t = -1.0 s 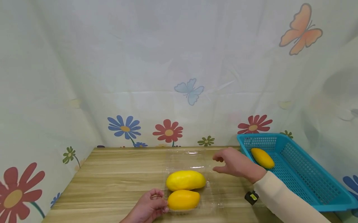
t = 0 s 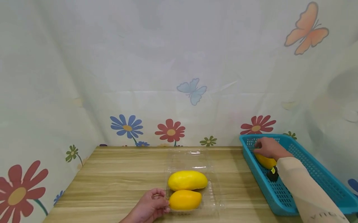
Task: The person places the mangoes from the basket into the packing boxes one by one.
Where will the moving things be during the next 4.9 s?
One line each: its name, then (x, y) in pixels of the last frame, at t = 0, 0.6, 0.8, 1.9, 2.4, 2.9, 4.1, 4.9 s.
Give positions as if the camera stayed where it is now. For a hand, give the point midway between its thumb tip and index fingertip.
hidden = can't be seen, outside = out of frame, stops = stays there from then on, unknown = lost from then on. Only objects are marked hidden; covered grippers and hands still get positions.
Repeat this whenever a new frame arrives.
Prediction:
orange-yellow mango: (265, 160) (264, 158) (265, 159) (264, 159) (264, 159) (265, 160) (258, 151) (245, 151)
right hand: (248, 149) (253, 153) (255, 153) (257, 154) (257, 155) (257, 155) (249, 146) (235, 145)

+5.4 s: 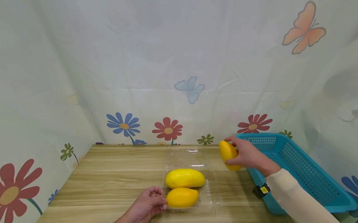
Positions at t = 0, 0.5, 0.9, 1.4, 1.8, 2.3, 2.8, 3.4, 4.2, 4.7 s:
orange-yellow mango: (230, 155) (217, 167) (210, 176) (205, 186) (205, 189) (207, 190) stops
left hand: (162, 193) (162, 194) (162, 193) (163, 193) (162, 194) (162, 194) (162, 193) (157, 176) (166, 164) (166, 162)
right hand: (220, 151) (208, 161) (201, 170) (196, 180) (196, 181) (198, 177) (201, 175) (209, 160) (204, 163) (204, 160)

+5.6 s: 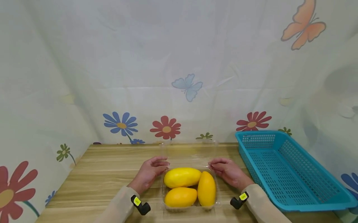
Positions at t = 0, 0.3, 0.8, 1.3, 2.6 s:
left hand: (164, 160) (162, 161) (162, 165) (159, 174) (161, 196)
right hand: (206, 162) (207, 162) (207, 163) (210, 170) (213, 192)

